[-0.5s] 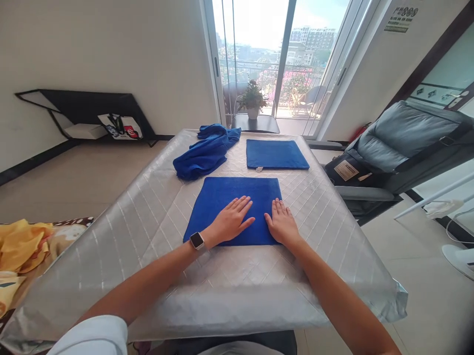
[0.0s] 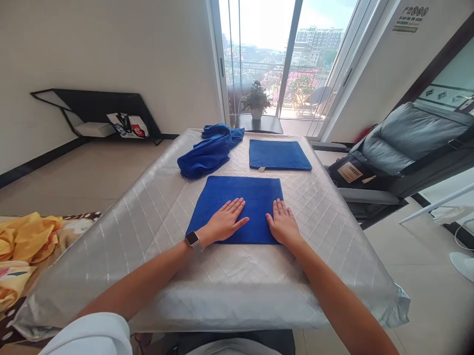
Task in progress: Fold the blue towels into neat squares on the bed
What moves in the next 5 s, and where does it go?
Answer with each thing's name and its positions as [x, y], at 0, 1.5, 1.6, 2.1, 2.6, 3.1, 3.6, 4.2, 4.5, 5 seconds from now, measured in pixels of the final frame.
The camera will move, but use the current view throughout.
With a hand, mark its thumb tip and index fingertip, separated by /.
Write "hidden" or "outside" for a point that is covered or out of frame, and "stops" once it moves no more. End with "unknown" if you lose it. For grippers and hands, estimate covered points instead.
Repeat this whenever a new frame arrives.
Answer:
left hand: [247, 221]/[246, 203] [271, 249]/[271, 223] [279, 249]/[279, 224] [204, 247]/[205, 224] [196, 247]/[201, 237] [200, 240]/[201, 238] [278, 211]/[274, 196] [213, 200]/[204, 191] [211, 198]/[203, 189] [211, 197]/[206, 188]
right hand: [267, 215]/[274, 202] [271, 239]/[275, 223] [271, 239]/[275, 223] [270, 238]/[275, 222] [273, 221]/[277, 207] [267, 204]/[272, 194] [268, 206]/[272, 194] [267, 203]/[273, 193] [270, 199]/[274, 190] [271, 187]/[276, 180]

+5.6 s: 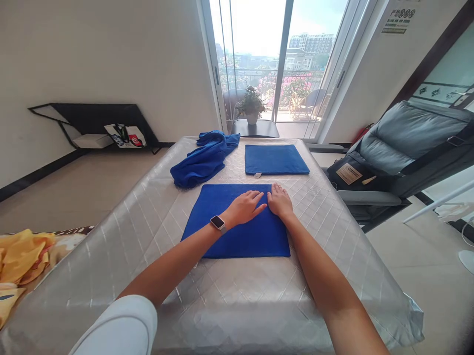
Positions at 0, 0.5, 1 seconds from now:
left hand: [266, 205]/[265, 194] [254, 195]/[252, 186] [213, 195]/[208, 186]

